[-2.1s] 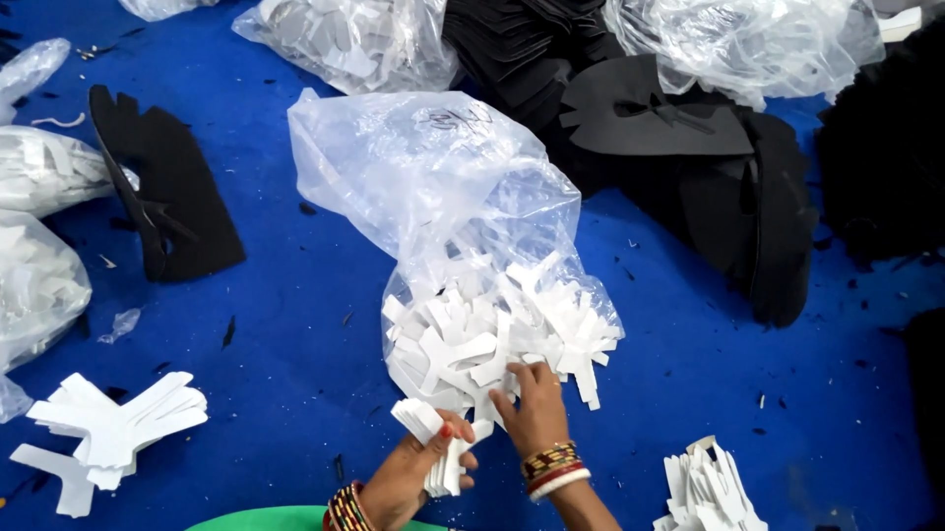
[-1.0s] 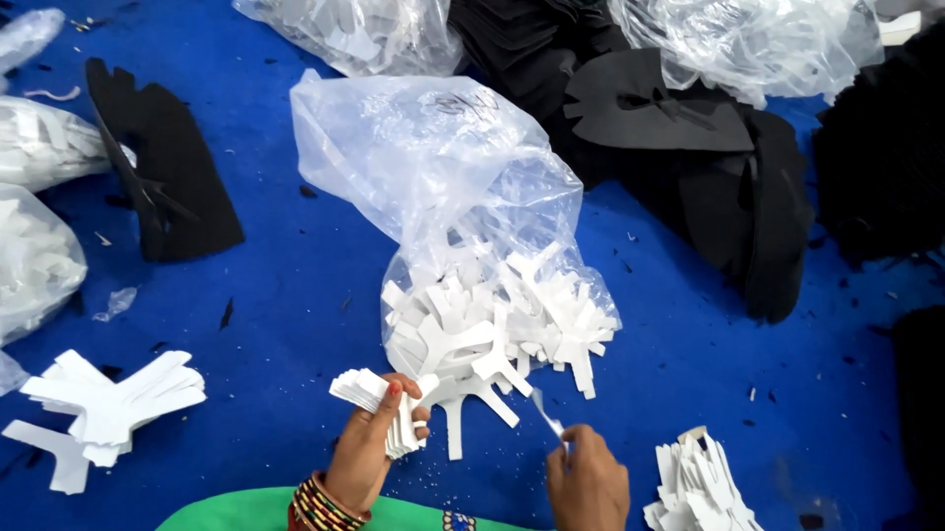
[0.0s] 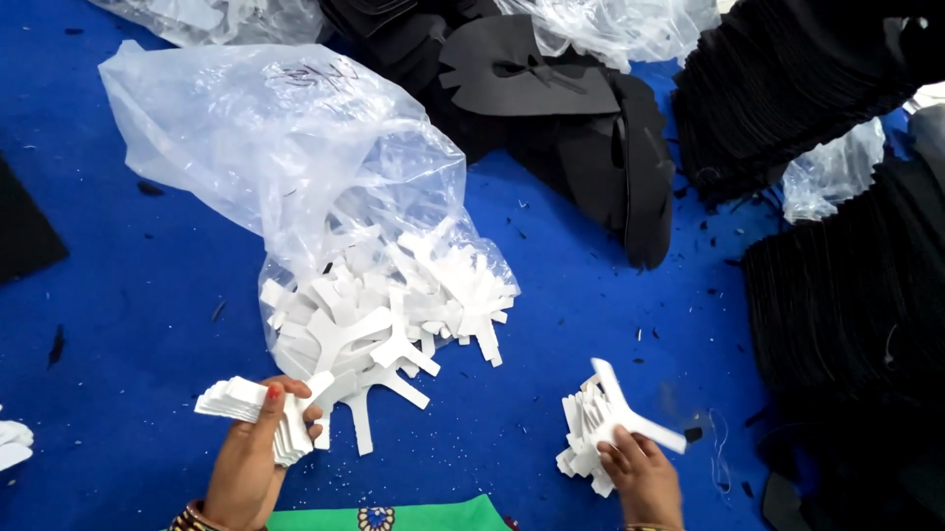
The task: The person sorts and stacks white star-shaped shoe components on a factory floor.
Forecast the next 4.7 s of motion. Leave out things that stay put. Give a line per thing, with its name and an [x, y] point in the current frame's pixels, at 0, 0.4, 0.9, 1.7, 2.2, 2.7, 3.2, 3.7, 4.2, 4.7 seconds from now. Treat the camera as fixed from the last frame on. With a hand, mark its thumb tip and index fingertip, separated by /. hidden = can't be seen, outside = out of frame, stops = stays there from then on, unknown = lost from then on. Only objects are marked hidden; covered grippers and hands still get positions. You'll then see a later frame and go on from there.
stack of white Y-shaped pieces: [269, 413] [246, 410] [245, 404] [264, 413] [258, 405] [218, 411] [236, 405] [254, 405] [249, 399] [236, 405]
white Y-shaped piece: [396, 347] [396, 347] [389, 358] [407, 384] [547, 437] hidden hidden hidden hidden hidden
white Y-shaped piece: hidden hidden hidden hidden hidden [347, 404] [383, 427] [580, 431] [625, 413] [620, 407]
left hand: [271, 384]/[301, 389] [239, 385]/[273, 382] [243, 376]/[279, 380] [246, 383]/[279, 388] [237, 376]/[272, 386] [196, 381]/[229, 387] [223, 379]/[262, 380] [247, 377]/[280, 380] [245, 374]/[283, 378] [232, 377]/[269, 381]
right hand: [619, 428]/[615, 429] [499, 430]/[495, 424] [404, 371]/[413, 351] [418, 402]/[434, 386] [581, 439]/[578, 427] [418, 423]/[423, 406] [393, 452]/[371, 419] [589, 444]/[599, 421] [590, 427]/[624, 404] [359, 380]/[386, 380]

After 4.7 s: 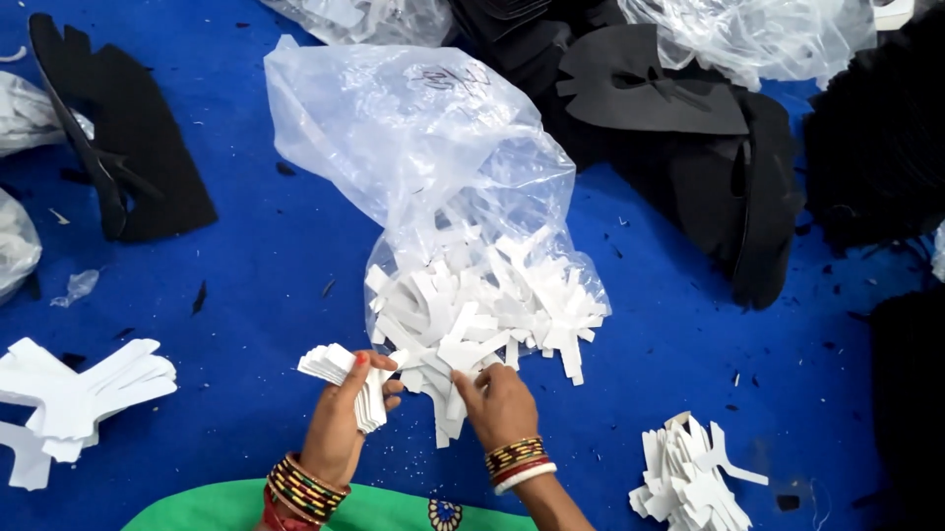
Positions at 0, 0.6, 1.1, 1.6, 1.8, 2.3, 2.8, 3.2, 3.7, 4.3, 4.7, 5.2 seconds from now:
stack of white Y-shaped pieces: [357, 381] [361, 380] [358, 381] [357, 378] [358, 379] [360, 380] [363, 382] [369, 383] [379, 382] [372, 395] [392, 404] [437, 427]
white Y-shaped piece: [462, 355] [658, 436] hidden hidden hidden hidden hidden hidden hidden hidden hidden hidden
white Y-shaped piece: hidden [465, 400] [465, 400] [460, 402] [460, 404] [477, 394] [538, 444] [574, 470] [733, 487] hidden hidden hidden
white Y-shaped piece: hidden hidden hidden hidden hidden hidden [520, 411] [520, 411] [520, 411] [517, 411] [560, 394] [466, 413]
left hand: [358, 354]/[386, 363] [365, 356]/[390, 364] [363, 355]/[390, 364] [361, 354]/[387, 362] [362, 354]/[388, 364] [365, 354]/[392, 365] [370, 359]/[393, 367] [377, 359]/[400, 367] [384, 358]/[409, 368] [374, 369]/[397, 378] [392, 376]/[421, 385] [434, 403]/[474, 396]
right hand: [458, 377]/[483, 382] [653, 467]/[666, 459] [472, 416]/[487, 395] [461, 415]/[471, 396] [454, 417]/[468, 381] [476, 403]/[483, 400] [541, 428]/[563, 407] [589, 459]/[587, 448] [757, 500]/[779, 502] [522, 435]/[538, 441] [582, 427]/[578, 419] [474, 449]/[472, 444]

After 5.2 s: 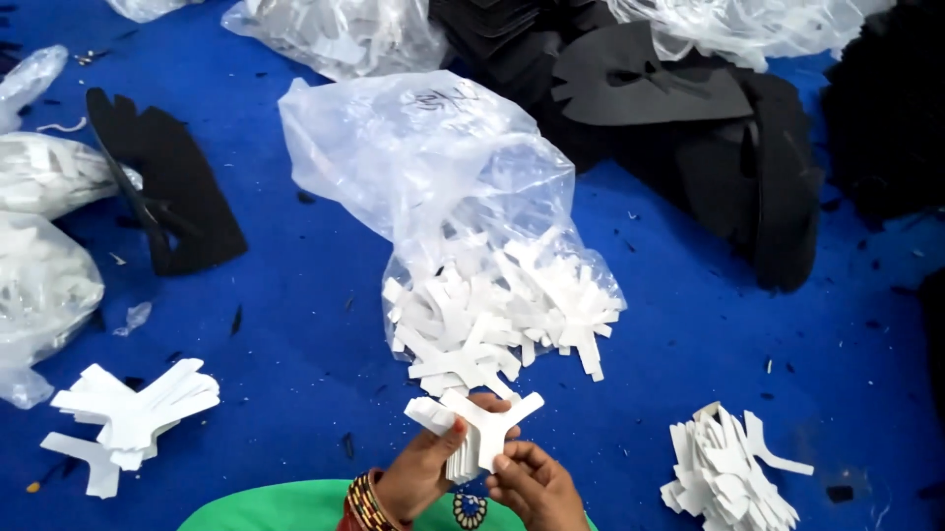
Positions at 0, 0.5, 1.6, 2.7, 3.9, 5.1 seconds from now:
stack of white Y-shaped pieces: [458, 435] [455, 417] [398, 399] [409, 405] stops
white Y-shaped piece: [493, 423] [465, 413] hidden hidden hidden hidden
white Y-shaped piece: hidden hidden [504, 409] [495, 411] [513, 409] [505, 360]
left hand: [453, 411]/[493, 404] [440, 400]/[475, 391] [411, 385]/[425, 373] [421, 398]/[432, 383] [416, 389]/[431, 375] [430, 392]/[433, 387]
right hand: [502, 458]/[501, 454] [474, 445]/[474, 442] [526, 438]/[525, 403] [488, 372]/[521, 359] [525, 445]/[527, 420] [521, 367]/[530, 360]

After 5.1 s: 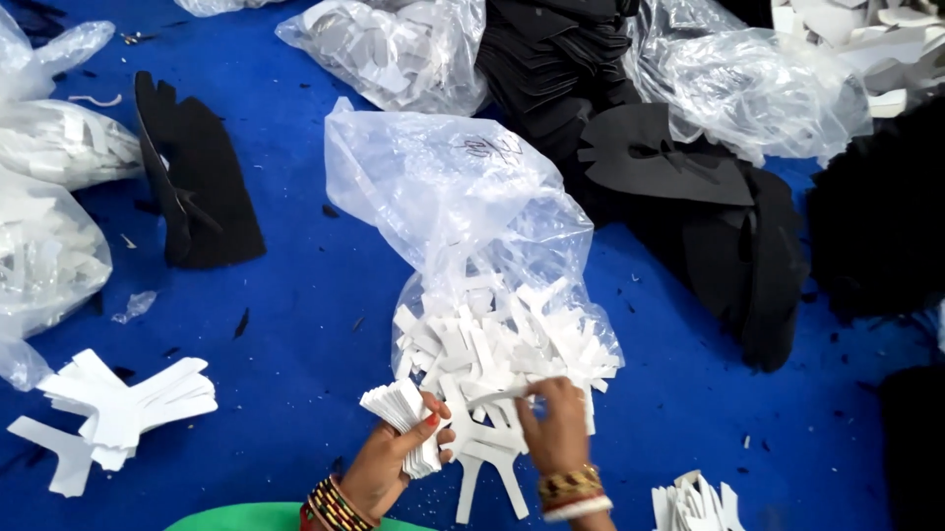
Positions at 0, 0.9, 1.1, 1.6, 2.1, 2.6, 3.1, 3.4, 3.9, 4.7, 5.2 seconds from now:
stack of white Y-shaped pieces: [409, 420] [389, 406] [390, 407] [415, 431] [420, 432] [425, 437] [445, 453] [418, 439] [402, 425] [395, 432] [439, 429]
white Y-shaped piece: hidden hidden hidden [500, 400] [501, 404] [574, 441] [503, 491] [645, 515] hidden hidden hidden
white Y-shaped piece: hidden hidden hidden hidden hidden hidden hidden [478, 444] [484, 443] [683, 530] hidden
left hand: [431, 416]/[434, 410] [402, 398]/[411, 384] [404, 400]/[412, 385] [416, 412]/[446, 403] [437, 429]/[448, 409] [450, 434]/[460, 423] [470, 465]/[479, 451] [440, 438]/[453, 430] [416, 418]/[430, 404] [411, 427]/[421, 415] [454, 423]/[464, 412]
right hand: [519, 401]/[529, 396] [483, 463]/[487, 430] [491, 468]/[497, 441] [504, 450]/[504, 440] [500, 418]/[507, 394] [588, 451]/[577, 433] [524, 480]/[514, 468] [658, 511]/[660, 505] [480, 463]/[494, 430] outside/[693, 508] outside/[739, 513]

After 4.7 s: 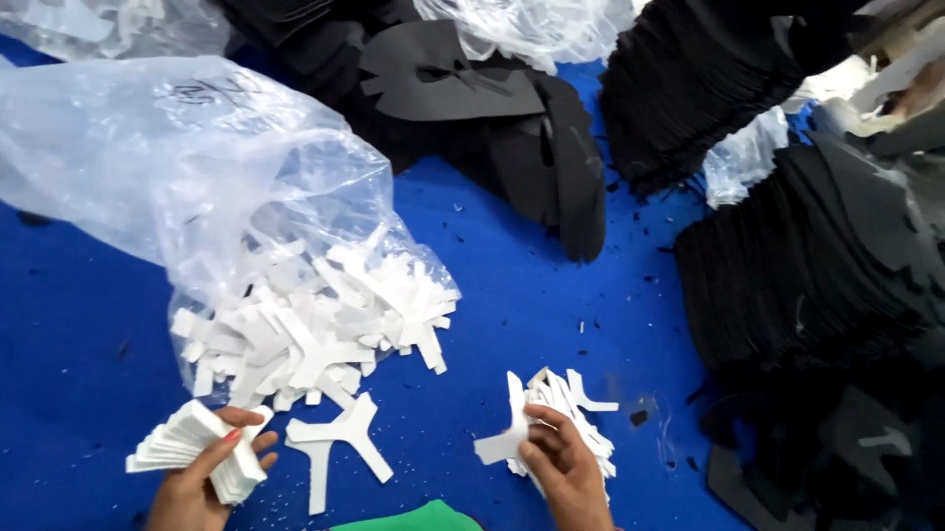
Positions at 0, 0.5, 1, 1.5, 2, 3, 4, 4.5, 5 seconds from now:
stack of white Y-shaped pieces: [210, 447] [257, 427] [167, 472] [230, 439] [273, 461] [210, 438] [279, 447] [268, 449] [229, 438]
white Y-shaped piece: [351, 425] [351, 425] [330, 446] [404, 436] [281, 472] hidden hidden hidden hidden
white Y-shaped piece: [316, 447] [316, 447] [316, 447] [316, 447] [316, 447] [376, 402] [390, 439] [312, 433] hidden
white Y-shaped piece: hidden hidden hidden hidden hidden [320, 346] [320, 346] [320, 346] [329, 368]
left hand: [229, 435]/[242, 416] [274, 416]/[288, 398] [294, 476]/[313, 460] [254, 429]/[265, 411] [277, 443]/[327, 418] [220, 415]/[240, 408] [301, 438]/[314, 416] [299, 437]/[319, 423] [261, 431]/[260, 415]
right hand: [521, 448]/[527, 408] [555, 424]/[566, 396] [373, 456]/[375, 453] [426, 429]/[418, 400] [329, 459]/[317, 433] [384, 428]/[392, 417] [411, 438]/[401, 426] [340, 433]/[335, 422] [348, 380]/[355, 365]

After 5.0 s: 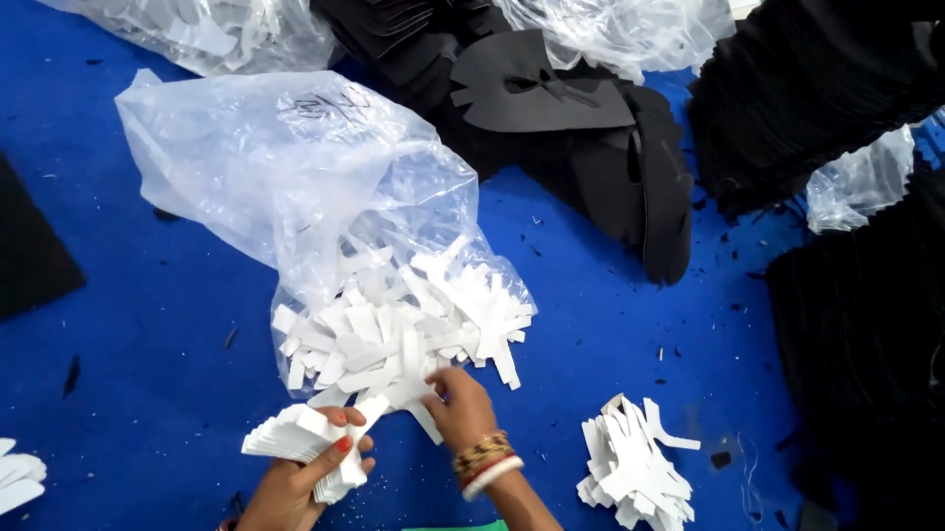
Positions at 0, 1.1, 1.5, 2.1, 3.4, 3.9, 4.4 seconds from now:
stack of white Y-shaped pieces: [317, 445] [324, 445] [335, 446] [344, 443] [345, 445] [356, 463] [346, 439]
white Y-shaped piece: [409, 383] [618, 471] hidden hidden hidden hidden hidden
white Y-shaped piece: hidden [428, 408] [428, 408] [453, 428] [445, 460] [397, 458] hidden
left hand: [346, 441]/[345, 425] [352, 439]/[356, 422] [366, 445]/[368, 425] [372, 439]/[373, 419] [368, 437]/[377, 416] [378, 456]/[389, 435] [372, 431]/[376, 416]
right hand: [426, 397]/[433, 382] [637, 459]/[634, 456] [450, 434]/[462, 402] [447, 429]/[459, 402] [488, 445]/[480, 433] [432, 444]/[451, 420] [459, 454]/[486, 410]

